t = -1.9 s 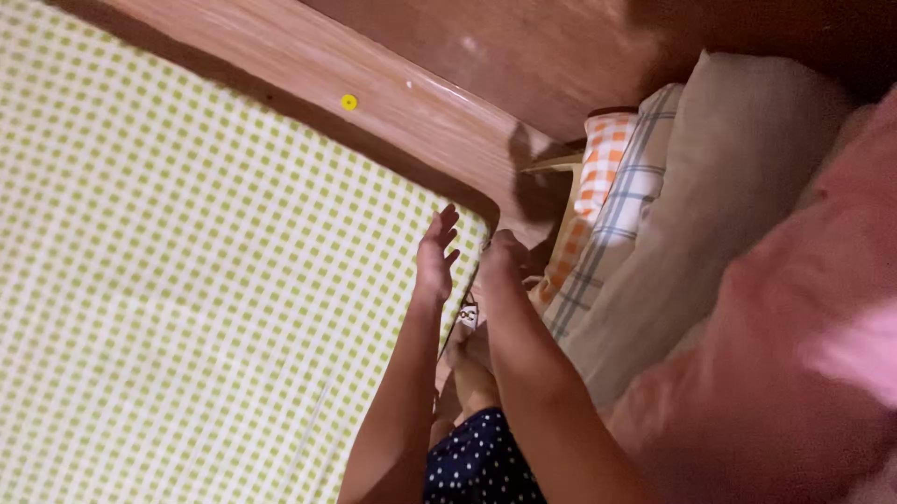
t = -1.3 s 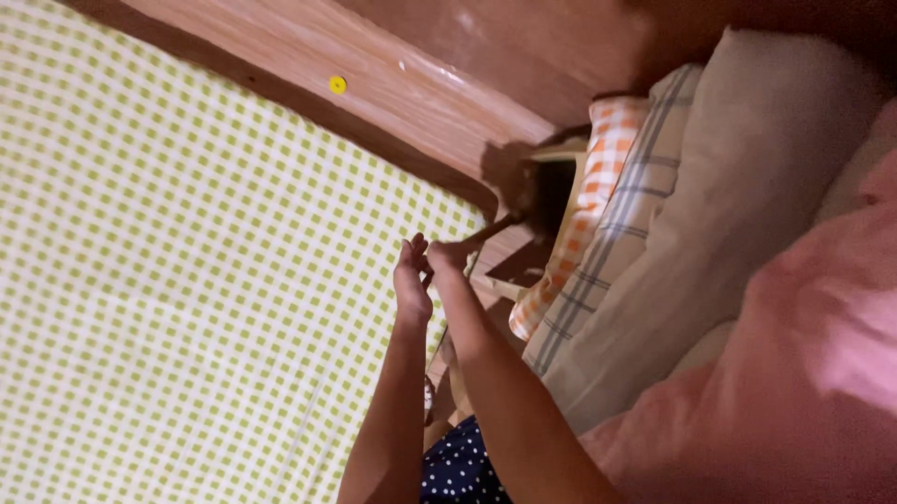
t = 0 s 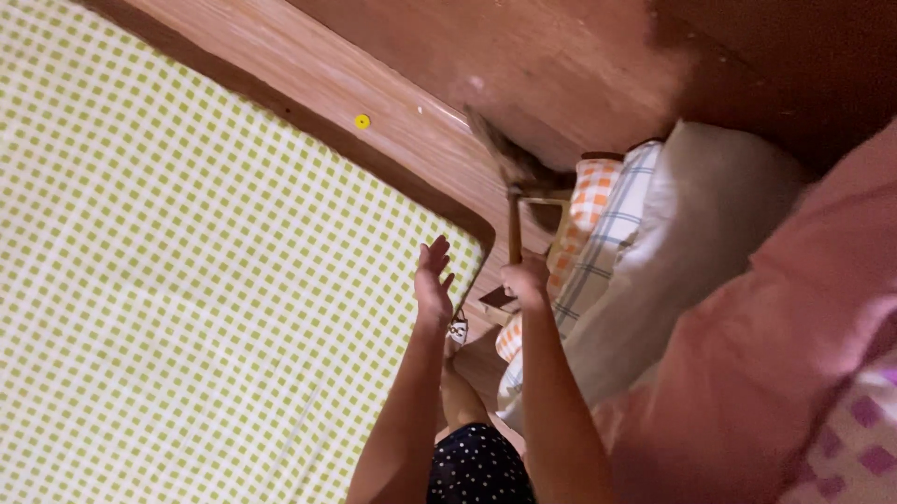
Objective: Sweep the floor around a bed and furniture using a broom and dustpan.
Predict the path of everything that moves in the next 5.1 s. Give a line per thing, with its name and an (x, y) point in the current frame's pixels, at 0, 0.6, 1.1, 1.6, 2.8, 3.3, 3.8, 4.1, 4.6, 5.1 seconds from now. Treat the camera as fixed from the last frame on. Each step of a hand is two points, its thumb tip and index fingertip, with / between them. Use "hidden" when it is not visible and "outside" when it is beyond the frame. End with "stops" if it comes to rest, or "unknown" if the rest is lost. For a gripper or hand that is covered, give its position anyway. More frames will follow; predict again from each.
short grass broom with wooden handle: (513, 193) (499, 198) (439, 151) (411, 127) (446, 92) outside outside outside (277, 70) (239, 35)
left hand: (420, 246)/(441, 235) (408, 247)/(427, 235) (386, 253)/(406, 238) (377, 235)/(398, 221) (388, 74)/(398, 76) (306, 65)/(332, 60) (220, 43)/(248, 38) (199, 55)/(218, 38) (227, 96)/(241, 74) (241, 92)/(255, 71)
right hand: (496, 272)/(501, 254) (475, 281)/(480, 270) (450, 264)/(451, 241) (467, 227)/(472, 222) (422, 109)/(424, 116) (405, 61)/(409, 53) outside outside (331, 34)/(316, 40) (333, 41)/(330, 40)

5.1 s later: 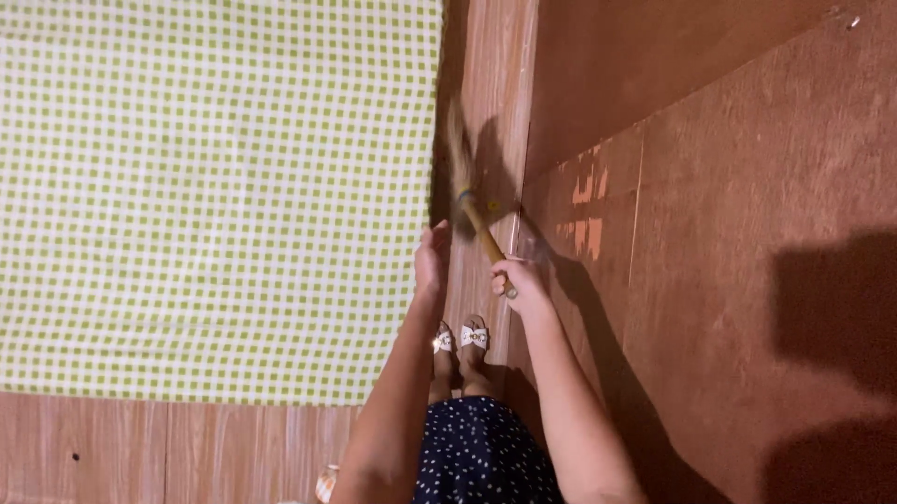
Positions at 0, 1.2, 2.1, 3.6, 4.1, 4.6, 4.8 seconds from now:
short grass broom with wooden handle: (467, 199) (495, 94) (497, 72) (494, 36) outside (516, 26) (513, 59)
left hand: (426, 230)/(448, 222) (441, 150)/(458, 148) (443, 117)/(459, 118) (454, 12)/(473, 20) outside outside/(486, 14) (481, 23)/(494, 35)
right hand: (494, 268)/(495, 259) (540, 166)/(544, 151) (540, 135)/(539, 127) (541, 66)/(540, 63) (560, 15)/(557, 10) (555, 78)/(557, 75) (553, 110)/(557, 109)

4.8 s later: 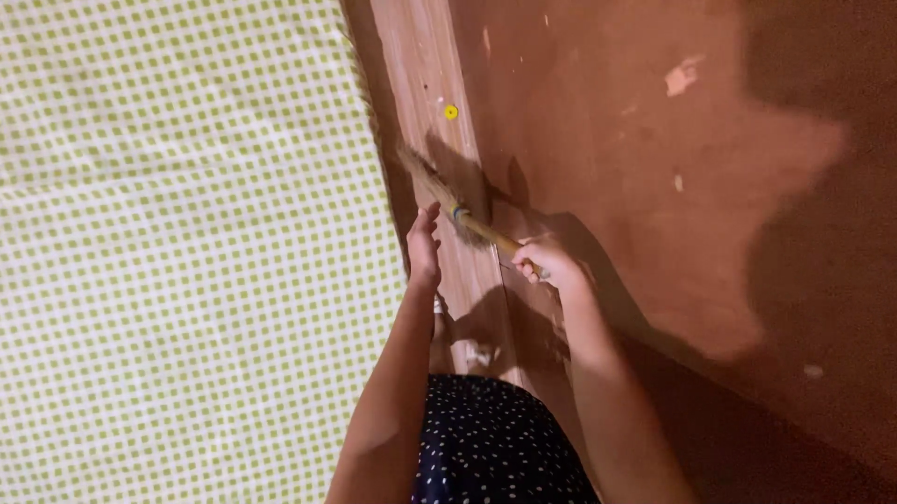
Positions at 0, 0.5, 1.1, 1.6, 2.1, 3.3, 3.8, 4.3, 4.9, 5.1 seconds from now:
short grass broom with wooden handle: (461, 216) (469, 176) (459, 158) (419, 62) (404, 21) outside outside outside (307, 31) (313, 52)
left hand: (421, 210)/(436, 202) (428, 248)/(441, 236) (400, 196)/(416, 184) (395, 94)/(410, 88) (342, 75)/(357, 69) (350, 33)/(361, 33) (321, 21)/(343, 17) (281, 55)/(276, 44) (288, 69)/(278, 64) (287, 87)/(280, 84)
right hand: (515, 259)/(518, 257) (513, 254)/(515, 227) (488, 199)/(489, 197) (469, 133)/(463, 118) (451, 87)/(455, 86) (422, 48)/(423, 44) (353, 23)/(364, 10) (307, 39)/(305, 30) (340, 106)/(333, 104) (322, 124)/(314, 122)

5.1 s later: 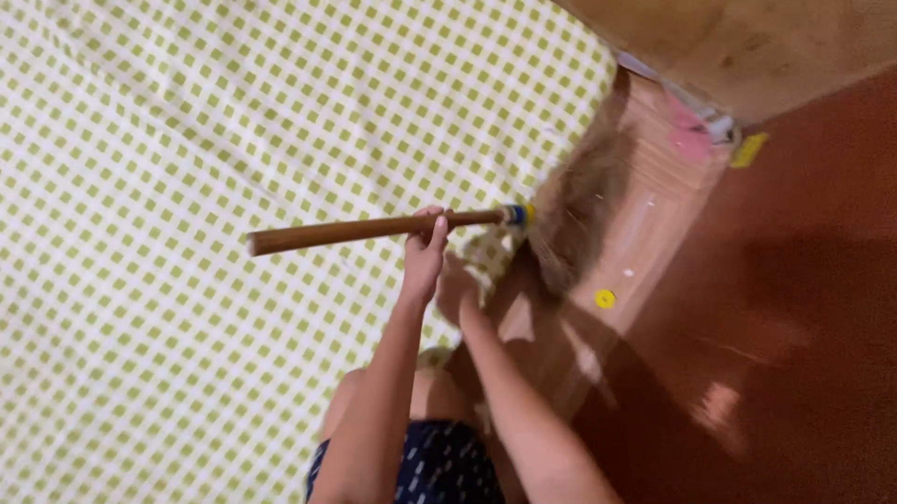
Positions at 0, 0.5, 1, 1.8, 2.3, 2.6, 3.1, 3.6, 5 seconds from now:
short grass broom with wooden handle: (510, 216) (540, 204) (516, 173) (535, 135) (547, 95) (560, 103) (583, 162) (640, 247) (781, 207)
left hand: (443, 223)/(439, 210) (443, 195)/(443, 189) (409, 194)/(412, 189) (413, 152)/(420, 153) (432, 108)/(437, 111) (449, 114)/(454, 117) (478, 166)/(474, 161) (584, 250)/(581, 233) (602, 414)/(614, 383)
right hand: (442, 264)/(436, 251) (492, 245)/(508, 228) (458, 258)/(462, 241) (442, 189)/(445, 176) (490, 129)/(502, 112) (580, 182)/(618, 203) (584, 228)/(596, 222) (599, 238)/(574, 255) (751, 456)/(745, 381)

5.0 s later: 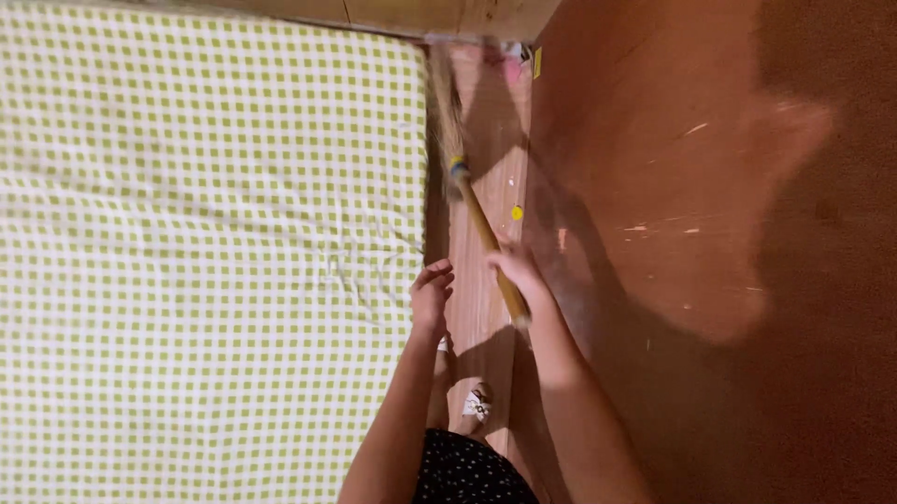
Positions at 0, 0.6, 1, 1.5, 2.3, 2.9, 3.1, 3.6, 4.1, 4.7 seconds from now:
short grass broom with wooden handle: (460, 171) (494, 171) (480, 253) (506, 186) (501, 102) (495, 62) (467, 65) outside outside outside
left hand: (447, 278)/(450, 264) (468, 244)/(473, 238) (469, 245)/(473, 243) (476, 222)/(480, 220) (472, 154)/(468, 140) (473, 115)/(476, 102) (465, 94)/(470, 83) outside outside outside
right hand: (484, 264)/(487, 237) (508, 244)/(507, 245) (537, 301)/(531, 302) (553, 262)/(554, 264) (555, 159)/(551, 162) (551, 125)/(544, 129) (534, 101)/(527, 107) outside outside outside

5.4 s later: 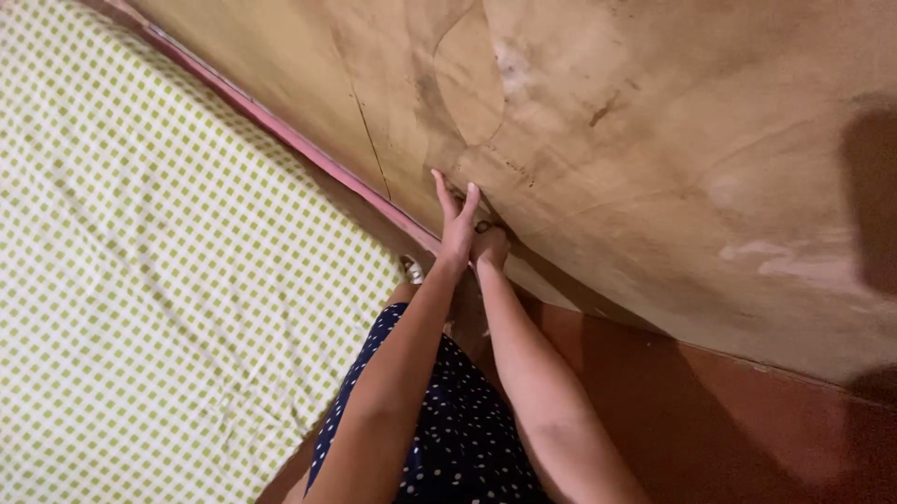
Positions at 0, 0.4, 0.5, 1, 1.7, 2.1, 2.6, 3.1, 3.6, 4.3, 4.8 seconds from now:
short grass broom with wooden handle: (474, 280) (485, 281) (489, 273) (485, 202) (475, 248) (469, 267) (468, 298) (463, 317) (450, 275) (455, 268) (440, 273)
left hand: (474, 183)/(434, 167) (477, 182)/(442, 169) (478, 174)/(443, 170) (478, 154)/(445, 156) (481, 148)/(453, 133) (458, 213)/(461, 210) (463, 242)/(462, 236) (448, 283)/(452, 277) (434, 292)/(440, 290) (448, 309)/(451, 310) (426, 323)/(433, 320)
right hand: (472, 223)/(478, 237) (480, 231)/(487, 242) (479, 230)/(486, 240) (478, 191)/(475, 200) (489, 199)/(487, 211) (481, 233)/(476, 227) (493, 269)/(483, 273) (477, 319)/(477, 321) (455, 345)/(455, 332) (475, 362)/(482, 331) (452, 366)/(459, 337)

